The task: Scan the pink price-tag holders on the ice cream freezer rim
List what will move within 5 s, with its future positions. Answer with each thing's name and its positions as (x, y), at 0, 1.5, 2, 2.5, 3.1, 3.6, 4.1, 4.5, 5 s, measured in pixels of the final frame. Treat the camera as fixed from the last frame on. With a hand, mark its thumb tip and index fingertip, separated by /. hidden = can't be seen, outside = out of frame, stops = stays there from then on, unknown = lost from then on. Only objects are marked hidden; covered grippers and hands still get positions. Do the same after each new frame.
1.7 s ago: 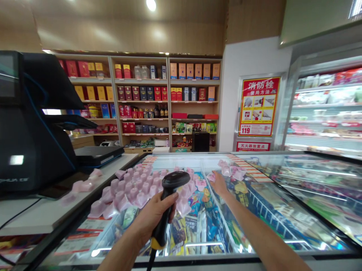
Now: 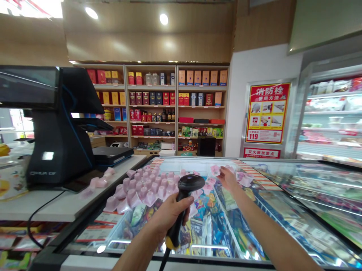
black and yellow barcode scanner: (184, 202) (174, 201) (182, 205) (183, 201) (185, 197) (186, 203) (184, 201) (184, 196) (184, 193)
small pink plastic cup: (215, 171) (198, 182) hidden hidden hidden hidden hidden hidden hidden
small pink plastic cup: hidden (239, 177) (218, 176) hidden hidden hidden hidden hidden hidden
small pink plastic cup: (245, 181) (245, 181) (245, 181) (245, 181) (260, 181) (222, 180) (214, 177) (211, 181) (212, 184)
left hand: (193, 197)/(190, 209) (185, 196)/(180, 204) (193, 202)/(188, 210) (192, 197)/(187, 207) (194, 192)/(190, 203) (195, 199)/(190, 209) (194, 197)/(188, 207) (194, 191)/(188, 199) (193, 188)/(188, 197)
right hand: (220, 169)/(221, 167) (238, 182)/(240, 178) (222, 174)/(221, 174) unknown

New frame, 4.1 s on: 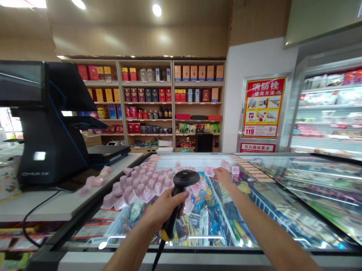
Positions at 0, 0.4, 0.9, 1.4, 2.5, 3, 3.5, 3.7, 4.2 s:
black and yellow barcode scanner: (179, 196) (180, 191) (180, 189) (183, 191) (177, 184) (174, 184) (173, 203) (174, 203) (180, 202)
small pink plastic cup: (209, 172) (206, 176) (208, 179) (208, 179) (208, 179) (208, 179) (208, 179) (208, 179) hidden
small pink plastic cup: hidden hidden hidden hidden hidden (222, 167) (218, 170) (215, 172) (210, 171)
left hand: (189, 192)/(183, 201) (189, 186)/(184, 194) (189, 183)/(184, 192) (193, 187)/(187, 195) (185, 180)/(182, 187) (182, 181)/(180, 188) (183, 198)/(178, 206) (186, 198)/(180, 208) (191, 198)/(185, 206)

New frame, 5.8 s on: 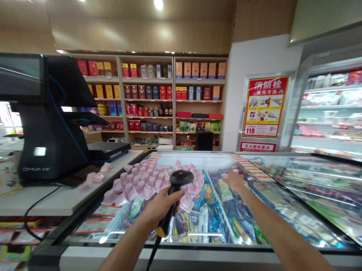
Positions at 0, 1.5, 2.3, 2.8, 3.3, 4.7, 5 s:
black and yellow barcode scanner: (175, 196) (180, 200) (173, 198) (167, 199) (169, 197) (184, 189) (180, 188)
small pink plastic cup: hidden (232, 179) (213, 179) (200, 174) hidden hidden hidden
small pink plastic cup: hidden hidden hidden hidden hidden (214, 169) (249, 176)
left hand: (185, 190)/(180, 199) (190, 196)/(185, 203) (184, 191)/(178, 200) (177, 193)/(173, 204) (178, 188)/(175, 198) (193, 184)/(189, 194) (189, 183)/(186, 192)
right hand: (225, 178)/(225, 175) (235, 177)/(232, 175) (215, 176)/(215, 172) (204, 180)/(204, 174) (200, 172)/(200, 169) (218, 176)/(217, 170) (251, 181)/(252, 177)

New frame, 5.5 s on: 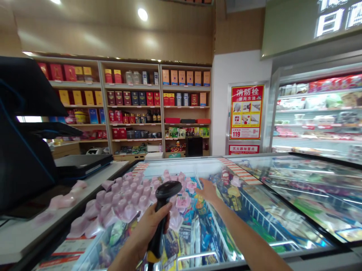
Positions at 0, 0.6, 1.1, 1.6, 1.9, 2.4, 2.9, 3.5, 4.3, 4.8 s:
black and yellow barcode scanner: (162, 211) (172, 212) (158, 216) (153, 220) (152, 222) (168, 218) (171, 210) (167, 206) (167, 216) (163, 213)
small pink plastic cup: (192, 187) (200, 184) (221, 183) (221, 185) (221, 185) (221, 185) hidden hidden hidden hidden
small pink plastic cup: hidden hidden (180, 204) (180, 204) (180, 204) (201, 185) (212, 181) (225, 189) (225, 189) hidden
small pink plastic cup: hidden hidden hidden hidden hidden hidden hidden (185, 191) (195, 187) (211, 186)
left hand: (172, 202)/(170, 213) (182, 206)/(179, 217) (169, 209)/(165, 220) (166, 212)/(160, 227) (164, 214)/(160, 228) (180, 212)/(175, 221) (182, 205)/(178, 215) (177, 198)/(173, 208) (178, 210)/(173, 222) (174, 207)/(169, 219)
right hand: (196, 189)/(199, 180) (203, 189)/(201, 181) (224, 186)/(222, 180) (195, 200)/(192, 188) (188, 198)/(185, 192) (206, 181)/(204, 181) (210, 180)/(209, 176) (198, 184)/(200, 184) (200, 191)/(199, 185) (213, 190)/(213, 185)

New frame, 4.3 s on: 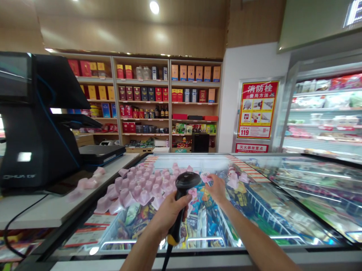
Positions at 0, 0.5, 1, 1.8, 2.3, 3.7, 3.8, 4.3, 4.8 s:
black and yellow barcode scanner: (182, 199) (178, 197) (167, 201) (180, 202) (172, 200) (185, 200) (182, 197) (169, 196) (168, 196)
small pink plastic cup: (205, 178) (219, 179) (230, 180) (230, 180) hidden hidden hidden hidden hidden
small pink plastic cup: hidden (192, 193) (192, 193) (204, 179) (220, 180) (228, 181) hidden hidden hidden
small pink plastic cup: hidden hidden hidden hidden hidden (210, 175) (211, 176) (223, 177) (227, 182)
left hand: (192, 195)/(187, 204) (188, 192)/(184, 202) (177, 195)/(173, 206) (189, 198)/(185, 207) (181, 195)/(178, 206) (196, 195)/(191, 204) (193, 192)/(188, 202) (179, 189)/(175, 199) (178, 190)/(175, 199)
right hand: (208, 183)/(207, 178) (220, 183)/(220, 179) (207, 187)/(206, 179) (206, 184)/(205, 171) (221, 182)/(221, 178) (214, 173)/(212, 173) (213, 175)/(212, 172) (222, 177)/(220, 172) (202, 176)/(199, 172)

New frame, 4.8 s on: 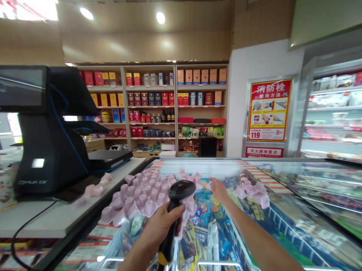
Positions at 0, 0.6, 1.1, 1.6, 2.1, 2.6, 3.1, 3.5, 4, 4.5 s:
black and yellow barcode scanner: (175, 211) (190, 221) (186, 206) (172, 213) (182, 220) (185, 216) (166, 219) (164, 223) (184, 225) (189, 219)
small pink plastic cup: (199, 185) (218, 180) (228, 187) (232, 191) (232, 191) hidden hidden hidden hidden hidden
small pink plastic cup: hidden hidden hidden (199, 185) (207, 184) (214, 189) (234, 189) (237, 192) stops
small pink plastic cup: hidden hidden hidden hidden hidden hidden (189, 210) (190, 207) (215, 188) hidden
left hand: (185, 204)/(182, 215) (202, 217)/(197, 225) (198, 200)/(192, 209) (183, 206)/(179, 215) (193, 213)/(189, 222) (197, 209)/(192, 220) (178, 210)/(173, 222) (177, 215)/(172, 228) (197, 217)/(191, 228) (199, 211)/(194, 221)
right hand: (211, 184)/(208, 180) (220, 176)/(218, 174) (229, 187)/(226, 182) (207, 188)/(204, 179) (211, 188)/(209, 180) (218, 193)/(217, 187) (236, 192)/(237, 183) (192, 205)/(190, 197) (220, 184)/(217, 186) unknown

